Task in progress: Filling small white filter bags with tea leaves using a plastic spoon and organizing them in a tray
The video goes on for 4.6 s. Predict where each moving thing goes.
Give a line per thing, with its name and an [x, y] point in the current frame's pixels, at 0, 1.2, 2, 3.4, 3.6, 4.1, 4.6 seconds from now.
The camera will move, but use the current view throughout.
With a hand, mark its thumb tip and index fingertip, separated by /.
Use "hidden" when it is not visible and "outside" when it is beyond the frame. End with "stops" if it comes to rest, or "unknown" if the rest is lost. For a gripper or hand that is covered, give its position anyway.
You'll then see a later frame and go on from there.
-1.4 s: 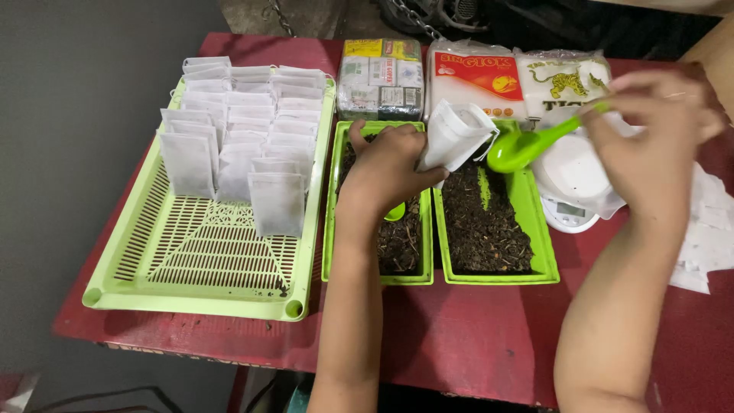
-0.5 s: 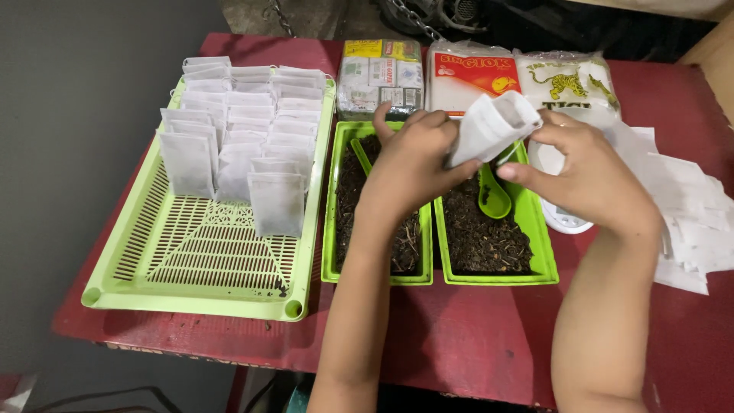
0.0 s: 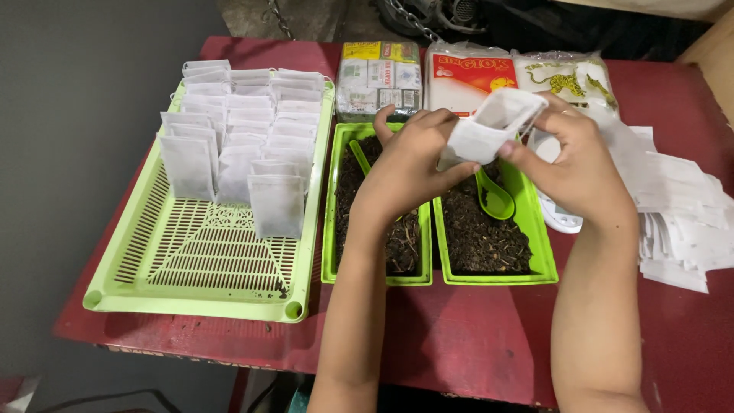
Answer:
white filter bag: [491, 127] [493, 112] [487, 102] [493, 128] [490, 133] [500, 123] [485, 119]
left hand: [479, 172]/[480, 142] [473, 150]/[461, 142] [482, 160]/[464, 162] [494, 179]/[468, 178] [476, 146]/[477, 143] [473, 125]/[471, 121] [455, 121]/[450, 123]
right hand: [499, 144]/[495, 114] [489, 151]/[488, 139] [488, 148]/[493, 142] [487, 148]/[494, 127] [503, 133]/[502, 130] [508, 125]/[504, 135] [511, 120]/[519, 127]

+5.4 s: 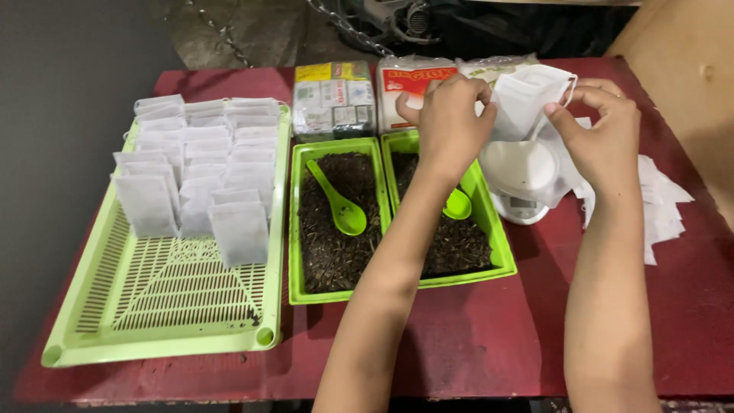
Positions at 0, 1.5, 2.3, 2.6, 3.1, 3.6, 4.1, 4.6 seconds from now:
white filter bag: [526, 104] [531, 119] [533, 118] [532, 118] [537, 121] [517, 107] [373, 117] [197, 168]
left hand: [489, 107]/[489, 111] [509, 96]/[504, 98] [535, 87]/[511, 100] [524, 106]/[515, 102] [515, 114]/[510, 111] [489, 99]/[484, 97] [332, 116]/[330, 114] [130, 172]/[142, 173]
right hand: [550, 106]/[556, 106] [575, 122]/[579, 108] [570, 109]/[567, 111] [567, 114]/[565, 108] [565, 121]/[567, 117] [547, 108]/[550, 108] [398, 114]/[406, 108] [206, 176]/[212, 171]

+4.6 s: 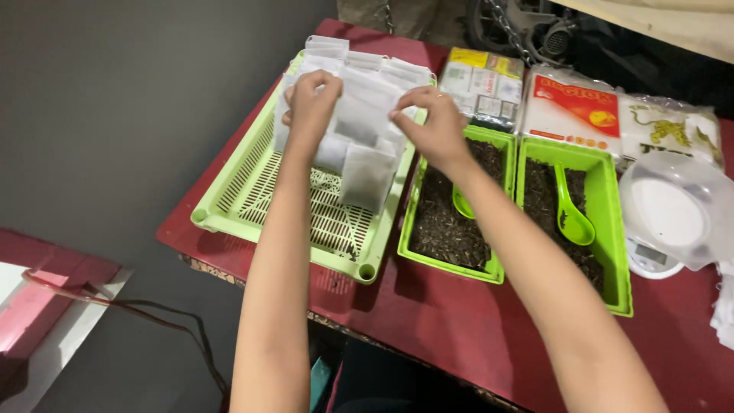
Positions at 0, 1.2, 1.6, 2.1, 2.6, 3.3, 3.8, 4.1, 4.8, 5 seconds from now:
white filter bag: [366, 107] [353, 141] [330, 148] stops
white filter bag: hidden hidden hidden hidden outside outside outside outside [700, 132] [633, 137]
left hand: [336, 88]/[341, 93] [353, 107]/[337, 87] [522, 84]/[522, 89] outside outside outside outside outside [677, 98]/[670, 102] [632, 111]/[613, 105]
right hand: [390, 113]/[393, 111] [378, 136]/[372, 125] [531, 119]/[523, 113] outside outside outside outside outside outside [685, 120]/[685, 119]

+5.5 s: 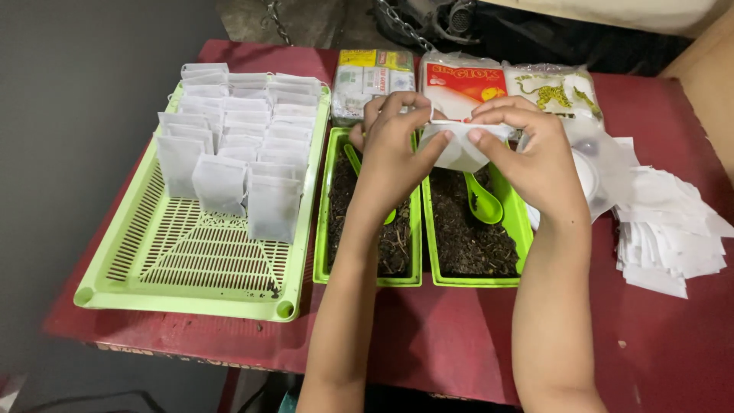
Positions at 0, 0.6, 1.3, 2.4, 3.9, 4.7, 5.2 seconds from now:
white filter bag: [462, 145] [470, 158] [448, 161] [455, 144] [462, 147] [455, 148] [429, 140]
left hand: [448, 138]/[444, 126] [451, 160]/[447, 138] [447, 153]/[441, 143] [476, 173]/[441, 113] [455, 185]/[441, 172] [461, 182]/[460, 144] [421, 167]/[413, 142]
right hand: [469, 136]/[469, 127] [455, 144]/[464, 140] [462, 154]/[454, 141] [476, 136]/[480, 130] [492, 130]/[491, 122] [483, 143]/[480, 122] [480, 171]/[480, 163]

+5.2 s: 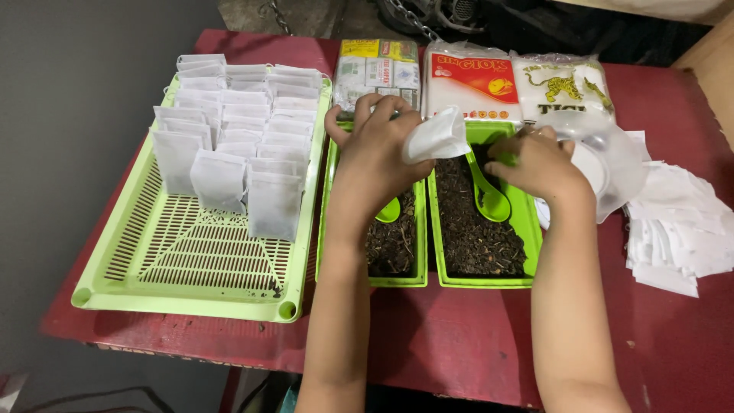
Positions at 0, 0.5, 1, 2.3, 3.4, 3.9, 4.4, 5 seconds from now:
green plastic spoon: [483, 188] [483, 188] [482, 190] [475, 176] [533, 147] [530, 139] [522, 137] [510, 161]
white filter bag: [437, 137] [441, 141] [442, 147] [441, 147] [439, 172] [459, 172] [461, 171] [447, 157]
left hand: [428, 166]/[420, 139] [430, 171]/[422, 138] [432, 174]/[423, 146] [431, 174]/[423, 149] [424, 192]/[417, 185] [459, 201]/[435, 188] [469, 198]/[444, 186] [448, 189]/[434, 168]
right hand: [488, 167]/[487, 159] [478, 180]/[479, 168] [482, 174]/[484, 166] [474, 179]/[491, 178] [587, 111]/[586, 119] [584, 109]/[585, 111] [572, 146]/[578, 132] [528, 134]/[536, 131]

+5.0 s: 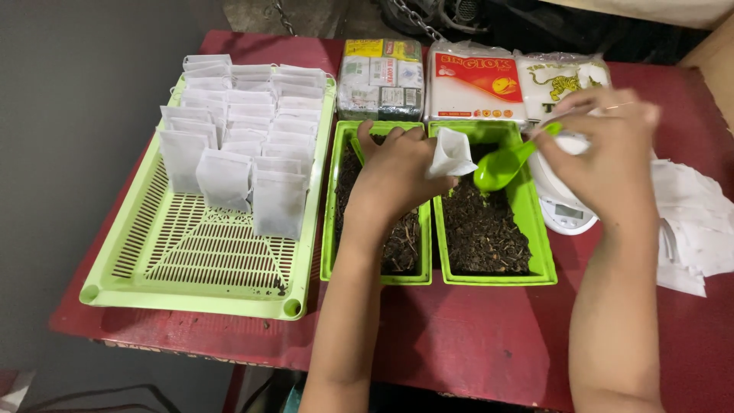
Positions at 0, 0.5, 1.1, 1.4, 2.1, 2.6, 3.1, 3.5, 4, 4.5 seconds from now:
green plastic spoon: [515, 158] [505, 197] stops
white filter bag: [452, 155] [452, 154] [470, 161] [482, 161] [487, 133] [492, 126] [519, 102] [514, 111] [511, 134] [503, 157]
left hand: [452, 187]/[439, 166] [452, 186]/[435, 166] [470, 189]/[451, 166] [477, 207]/[458, 180] [482, 179]/[477, 165] [477, 175]/[475, 166] [469, 155]/[465, 149] [490, 172]/[468, 156] [476, 176]/[458, 168] [475, 191]/[463, 166]
right hand: [532, 132]/[541, 129] [532, 183]/[549, 195] [485, 195]/[477, 167] [511, 146]/[511, 139] [494, 166]/[484, 144] [503, 159]/[519, 152] [514, 149]/[515, 129] [509, 155]/[508, 140] [503, 155]/[507, 156] [499, 154]/[496, 143]

